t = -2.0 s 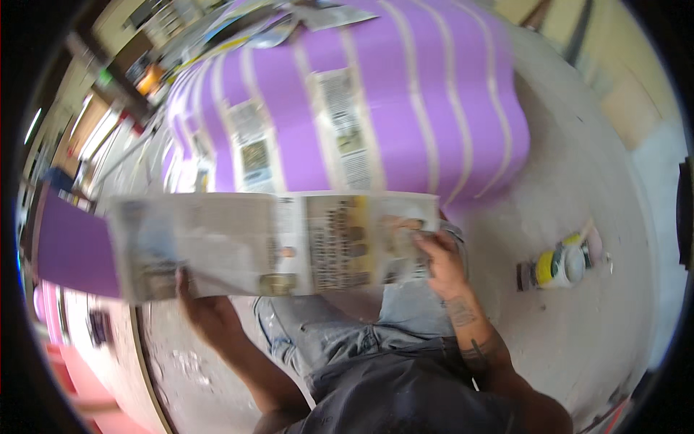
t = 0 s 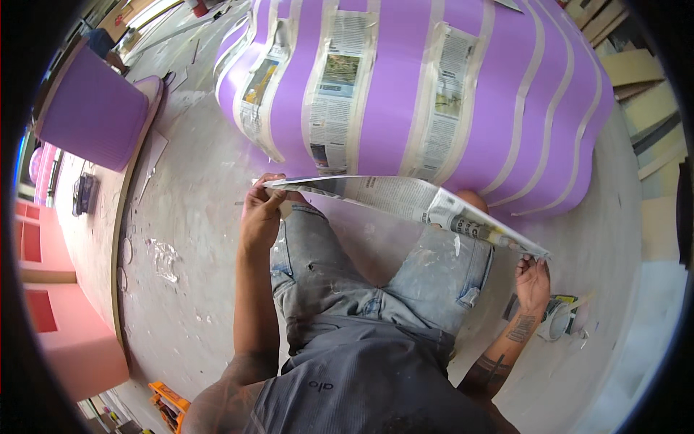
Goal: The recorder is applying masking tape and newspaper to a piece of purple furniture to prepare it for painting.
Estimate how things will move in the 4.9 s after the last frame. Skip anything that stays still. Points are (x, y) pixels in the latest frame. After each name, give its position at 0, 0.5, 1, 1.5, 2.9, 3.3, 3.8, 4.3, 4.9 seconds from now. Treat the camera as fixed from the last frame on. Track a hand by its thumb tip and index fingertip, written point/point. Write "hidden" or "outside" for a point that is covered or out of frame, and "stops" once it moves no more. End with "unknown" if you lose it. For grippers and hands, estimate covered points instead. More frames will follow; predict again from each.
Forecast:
folded newspaper strip: (412, 200) (412, 208) (415, 216) (414, 217) (467, 181) (452, 182) (506, 227) (488, 219) (609, 208)
masking tape roll: hidden (282, 202) (283, 198) (275, 192) (378, 125) (399, 145) (348, 119) (380, 148) (384, 180)
left hand: (283, 187)/(282, 177) (293, 180)/(287, 178) (289, 179)/(287, 171) (278, 177)/(271, 167) (429, 141)/(414, 130) (421, 171)/(403, 159) (421, 192)/(376, 153) (430, 177)/(414, 172) (414, 203)/(419, 205)
right hand: (546, 265)/(541, 250) (526, 255)/(527, 246) (520, 265)/(521, 253) (518, 261)/(518, 252) (481, 175)/(489, 167) (481, 194)/(496, 172) (507, 245)/(549, 210) (597, 156)/(624, 141) unknown

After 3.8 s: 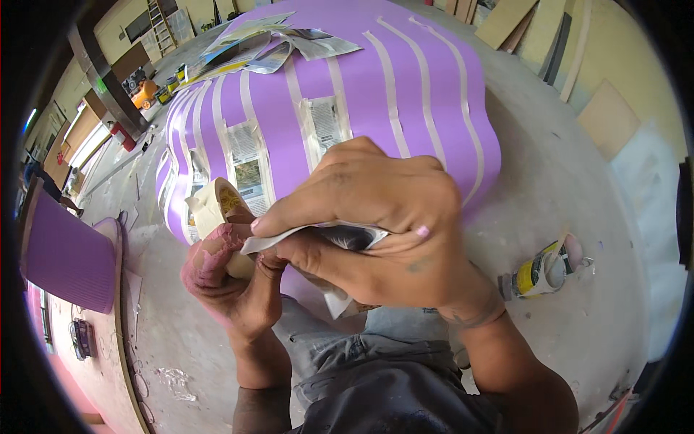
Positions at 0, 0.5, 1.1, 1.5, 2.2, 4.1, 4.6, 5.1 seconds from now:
folded newspaper strip: (331, 239) (343, 238) (446, 165) (414, 180) (321, 224) (447, 177) (418, 194) (418, 170)
masking tape roll: (226, 222) (275, 226) (307, 246) (318, 274) (270, 241) (402, 273) (404, 305) (384, 254)
left hand: (286, 244)/(252, 234) (318, 230)/(307, 232) (339, 253)/(342, 252) (344, 281)/(348, 277) (321, 258)/(318, 228) (422, 252)/(426, 260) (422, 277)/(420, 289) (417, 231)/(396, 226)
right hand: (282, 250)/(272, 224) (327, 164)/(319, 146) unknown

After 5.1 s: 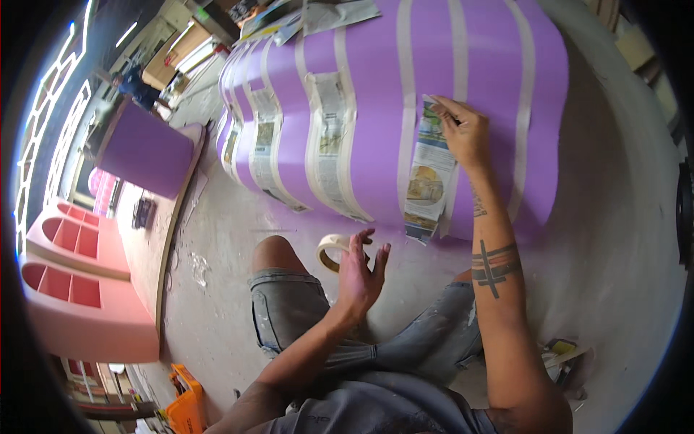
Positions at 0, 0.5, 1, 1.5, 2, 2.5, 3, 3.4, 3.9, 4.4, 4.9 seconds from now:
folded newspaper strip: (428, 179) (430, 185) (431, 166) (419, 155) (432, 143) (426, 133) (424, 133) (427, 134) (430, 134) (429, 137) (424, 151)
masking tape roll: (335, 253) (368, 130) (366, 94) (363, 80) (367, 72) (365, 68) (365, 66) (367, 67) (370, 66) (367, 64) (366, 80)
left hand: (386, 247)/(369, 231) (421, 134)/(414, 115) (422, 80)/(414, 81) (418, 63)/(409, 66) (420, 50)/(410, 57) (414, 49)/(404, 57) (415, 49)/(406, 54) (418, 52)/(408, 55) (419, 50)/(411, 52) (421, 49)/(410, 50) (420, 75)/(408, 73)
right hand: (438, 110)/(435, 96) (444, 112)/(437, 96) (439, 113)/(466, 74) (425, 208)/(433, 204) (426, 214)/(446, 220) (414, 221)/(420, 224) (421, 222)/(424, 225) (426, 222)/(428, 226) (430, 225)/(429, 228) (424, 223)/(425, 228) (426, 224)/(423, 229)

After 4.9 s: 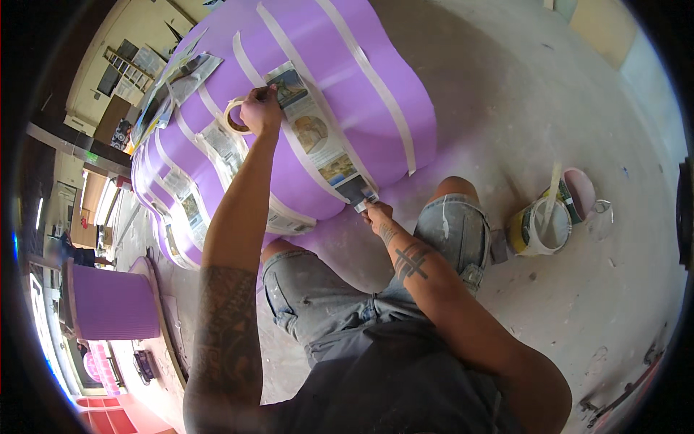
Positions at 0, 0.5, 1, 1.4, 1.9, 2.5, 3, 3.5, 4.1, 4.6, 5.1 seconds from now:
folded newspaper strip: (316, 141) (312, 147) (314, 145) (321, 142) (325, 140) (328, 139) (329, 135) (304, 143) (315, 140) (312, 155) (310, 144)
masking tape roll: (240, 116) (238, 119) (238, 121) (242, 117) (244, 117) (246, 116) (248, 111) (235, 127) (242, 122) (239, 128) (264, 123)
left hand: (274, 86)/(266, 92) (275, 95)/(268, 98) (267, 94)/(260, 98) (278, 90)/(271, 95) (275, 92)/(269, 96) (280, 90)/(272, 94) (283, 84)/(274, 90) (269, 99)/(261, 107) (277, 94)/(269, 103) (285, 107)/(270, 111) (310, 126)/(307, 103)
right hand: (362, 199)/(364, 204) (360, 202)/(361, 204) (365, 202)/(366, 204) (367, 200)/(368, 202) (367, 202)/(367, 200) (370, 200)/(370, 199) (370, 205)/(370, 207) (419, 227)/(412, 230) (377, 203)/(378, 184) (356, 216)/(350, 220) (362, 203)/(356, 209)

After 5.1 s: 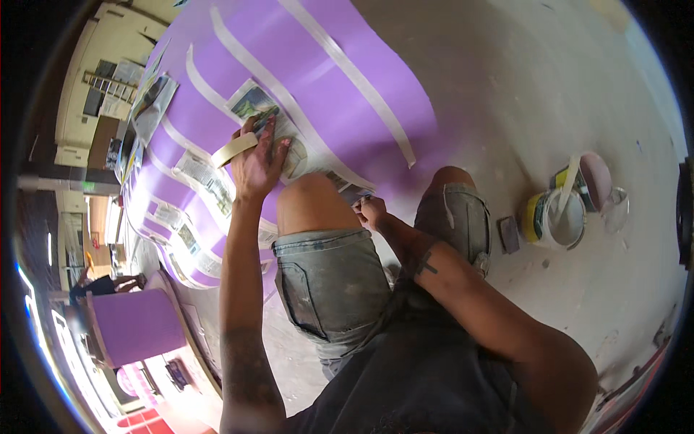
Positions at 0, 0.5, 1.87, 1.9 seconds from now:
folded newspaper strip: (293, 152) (293, 152) (252, 149) (252, 149)
masking tape roll: (234, 150) (240, 159) (304, 171) (304, 170)
left hand: (285, 140)/(276, 116) (294, 150)/(272, 116) (312, 187)/(307, 184) (317, 184)/(313, 177)
right hand: (360, 197)/(355, 204) (357, 197)/(353, 204) (325, 184)/(317, 168) (325, 183)/(318, 168)

